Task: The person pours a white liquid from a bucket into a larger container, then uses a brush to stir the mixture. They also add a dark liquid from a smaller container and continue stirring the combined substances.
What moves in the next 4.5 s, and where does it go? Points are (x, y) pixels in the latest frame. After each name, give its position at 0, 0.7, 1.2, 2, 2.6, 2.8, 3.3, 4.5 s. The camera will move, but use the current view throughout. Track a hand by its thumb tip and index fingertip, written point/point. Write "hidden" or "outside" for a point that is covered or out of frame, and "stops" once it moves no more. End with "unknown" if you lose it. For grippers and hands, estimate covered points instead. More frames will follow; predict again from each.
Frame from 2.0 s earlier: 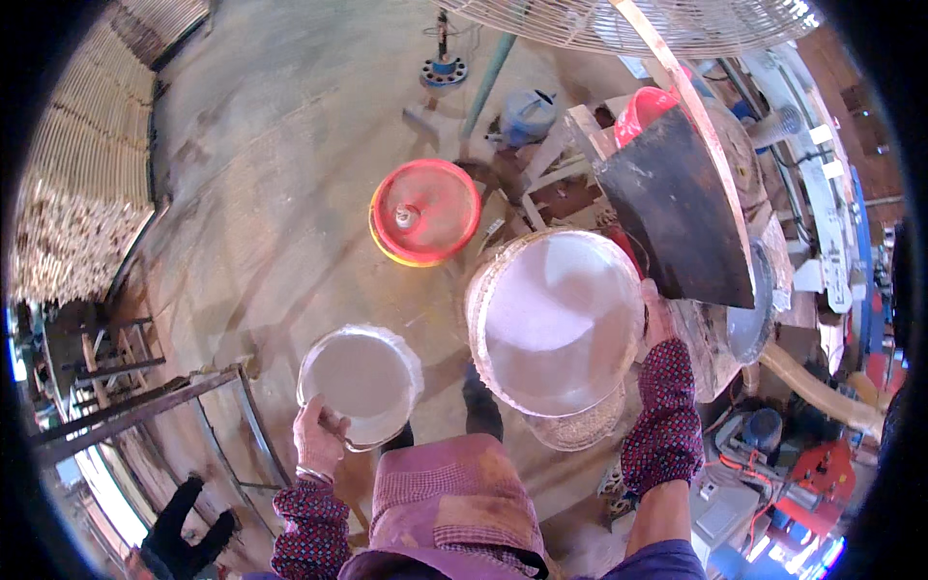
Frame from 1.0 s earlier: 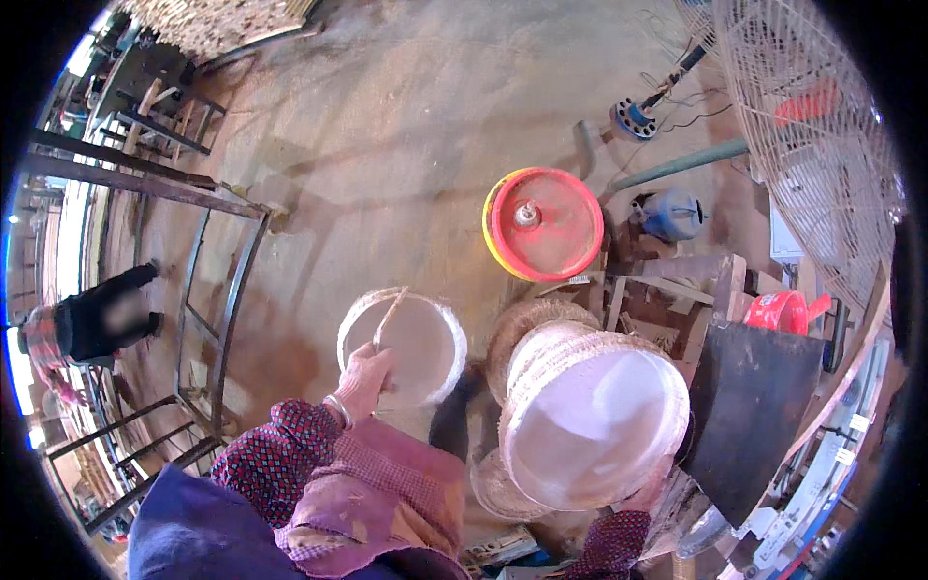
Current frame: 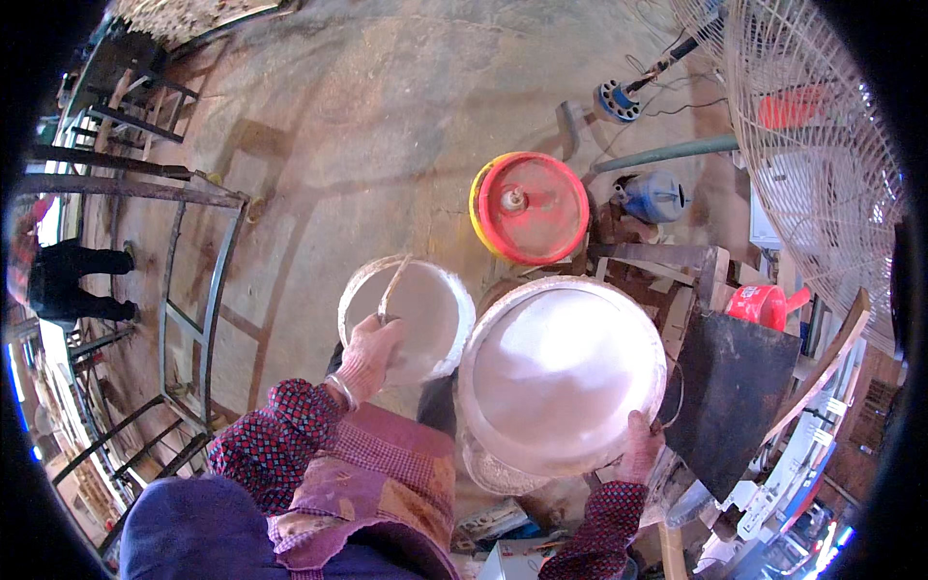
small paint-stained bucket with wire handle: (406, 319) (388, 307) (383, 291) (356, 273) stops
large white bucket: (561, 377) (542, 370) (528, 364) (508, 354) (521, 355) (516, 354) (519, 356) (526, 360)
left hand: (402, 326)/(398, 331) (409, 319)/(411, 321) (409, 308)/(411, 307) (436, 312)/(436, 310) (436, 307)/(435, 308) (431, 309)/(431, 309) stops
right hand: (634, 415)/(642, 406) (614, 415)/(623, 405) (598, 414)/(610, 405) (578, 405)/(604, 396) (584, 412)/(608, 406) (581, 412)/(605, 405) (584, 412)/(608, 405) (592, 417)/(619, 407)

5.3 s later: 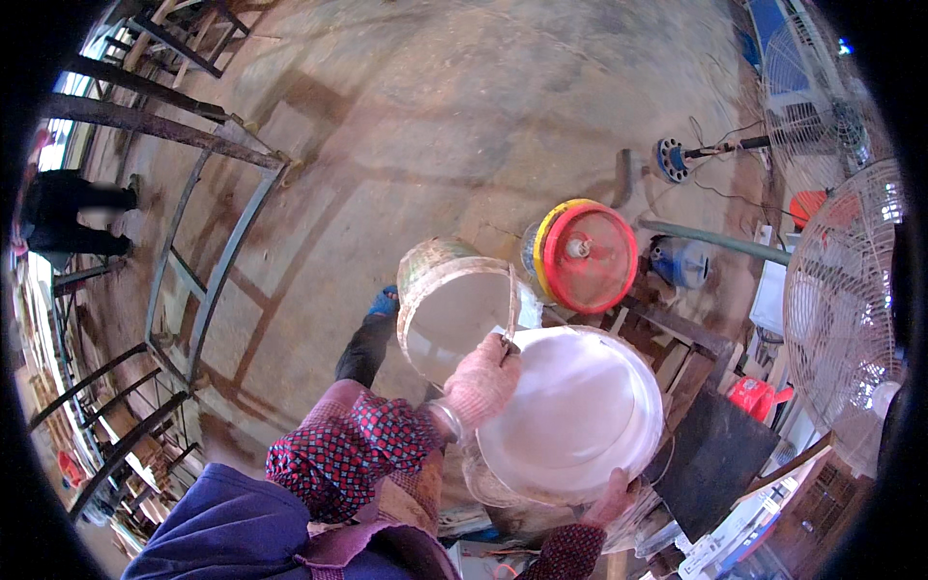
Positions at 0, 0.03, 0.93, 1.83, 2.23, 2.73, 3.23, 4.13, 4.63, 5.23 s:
large white bucket: (570, 415) (570, 414) (558, 397) (565, 402) (566, 402) (565, 407) (566, 409) (569, 418) (570, 426) (565, 413)
left hand: (518, 356)/(503, 352) (518, 356)/(503, 352) (503, 352)/(493, 348) (503, 351)/(493, 350) (501, 351)/(492, 349) (492, 343)/(487, 343) (486, 340)/(484, 339) (477, 330)/(477, 331) (483, 329)/(483, 333) (366, 322)/(367, 323)
right hand: (620, 471)/(630, 461) (620, 470)/(630, 461) (608, 454)/(622, 448) (615, 460)/(637, 447) (616, 461)/(638, 448) (617, 464)/(626, 457) (615, 468)/(630, 458) (617, 475)/(633, 466) (617, 485)/(632, 475) (616, 473)/(632, 462)

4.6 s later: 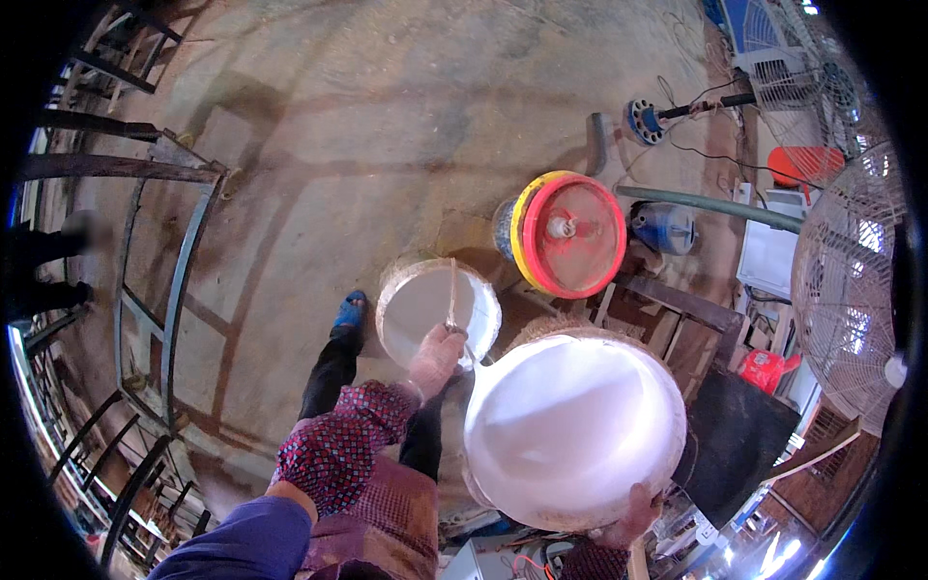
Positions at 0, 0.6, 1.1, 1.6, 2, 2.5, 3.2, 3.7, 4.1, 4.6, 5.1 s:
small paint-stained bucket with wire handle: (436, 312) (413, 313) stops
large white bucket: (574, 429) (568, 419) (558, 403) stops
left hand: (461, 334)/(462, 338) (329, 342)/(330, 343) (305, 339)/(307, 362) (287, 371)/(293, 392) (317, 388)/(325, 407) (311, 393)/(320, 407) (310, 393)/(320, 404) (320, 393)/(329, 401) stops
right hand: (635, 488)/(648, 471) (635, 480)/(648, 461) (624, 464)/(643, 442) (623, 464)/(640, 445) (620, 466)/(633, 450) (622, 463)/(632, 450) (620, 460)/(629, 449) stops

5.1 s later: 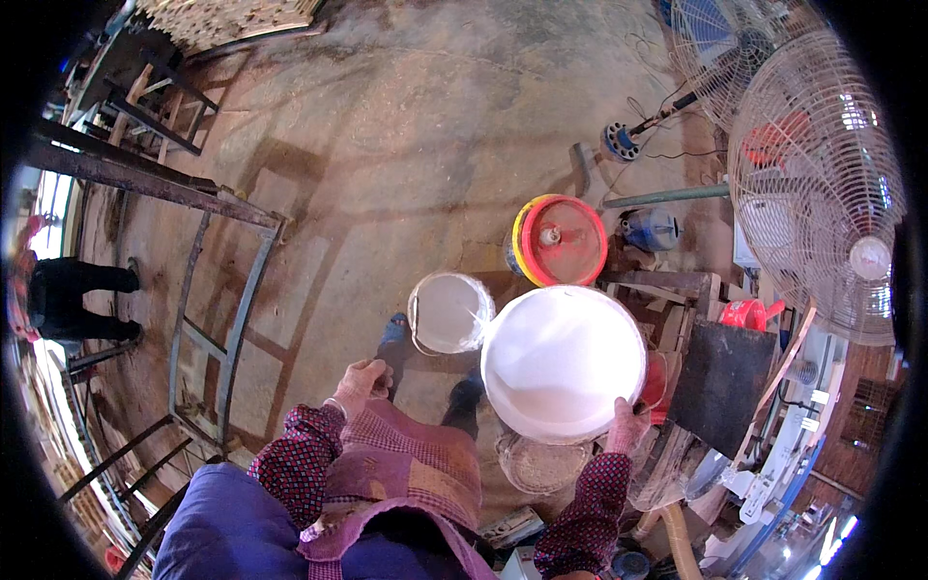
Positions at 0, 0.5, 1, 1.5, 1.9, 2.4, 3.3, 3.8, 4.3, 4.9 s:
large white bucket: (564, 365) (563, 364) (559, 362) (566, 366) (579, 372) (614, 390) (621, 393) (623, 389) (616, 391) (605, 382)
white-coated brush: hidden hidden hidden hidden hidden hidden (711, 471) (727, 488) (530, 532) (679, 414)
left hand: (381, 361)/(387, 370) (384, 359)/(390, 368) (471, 324)/(474, 329) (643, 375)/(651, 361) (640, 376)/(657, 357) (636, 366)/(652, 354) (627, 362)/(636, 345) (627, 363)/(642, 352) (647, 391)/(663, 379) (654, 396)/(660, 374)
right hand: (621, 401)/(626, 397) (621, 398)/(628, 393) (614, 395)/(621, 389) (596, 384)/(603, 385) (587, 375)/(596, 375) (670, 496)/(675, 493) (714, 469)/(719, 460) (713, 494)/(716, 495) (540, 530)/(532, 535) (660, 433)/(648, 423)

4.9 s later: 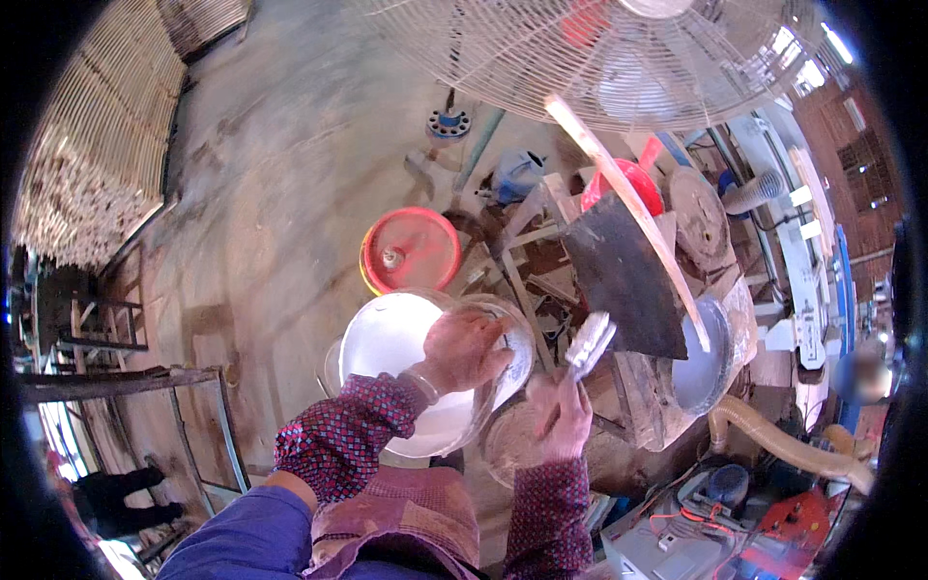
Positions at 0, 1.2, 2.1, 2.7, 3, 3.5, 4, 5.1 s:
large white bucket: (432, 373) (418, 374) (464, 369) (482, 366) (483, 367) (496, 366) (498, 366) (523, 364)
white-coated brush: (587, 347) (486, 277) (353, 422) (365, 369) (385, 325) (379, 376) (417, 438) (355, 394)
left hand: (509, 354)/(507, 326) (482, 342)/(494, 324) (362, 464)/(366, 460) (370, 409)/(374, 410) (370, 373)/(373, 347) (358, 418)/(360, 391) (408, 484)/(398, 459) (363, 444)/(373, 428)
right hand: (571, 381)/(556, 377) (507, 355)/(538, 326) (535, 352)/(560, 322) (551, 346)/(572, 321) (545, 347)/(569, 317) (554, 345)/(577, 321) (557, 346)/(577, 320) (620, 366)/(625, 355)

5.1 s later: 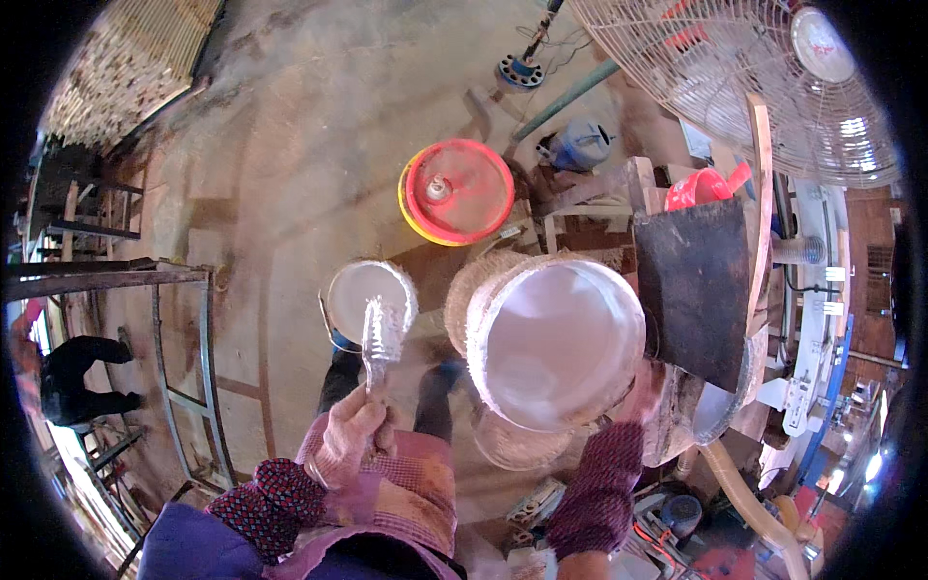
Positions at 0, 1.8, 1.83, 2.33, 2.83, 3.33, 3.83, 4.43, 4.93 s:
large white bucket: (555, 342) (525, 379) stops
red bucket lid with spout: (458, 190) (317, 234) (312, 253) (595, 425) (608, 414) (622, 433) stops
white-coated brush: (380, 339) (217, 332) (209, 334) (228, 371) (284, 437) (300, 372) (334, 339) (380, 432) (381, 468)
left hand: (380, 405)/(390, 384) (222, 374)/(234, 366) (221, 375)/(232, 369) (236, 422)/(249, 406) (298, 490)/(309, 470) (310, 417)/(315, 409) (341, 377)/(347, 368) (394, 468)/(395, 454) (392, 498)/(391, 487)
right hand: (649, 373)/(652, 363) (305, 290)/(328, 273) (313, 311)/(336, 291) (557, 445)/(581, 438) (563, 424)/(587, 417) (406, 544)/(436, 518) (373, 559)/(391, 544) (460, 579)/(470, 564) (510, 545)/(506, 543)

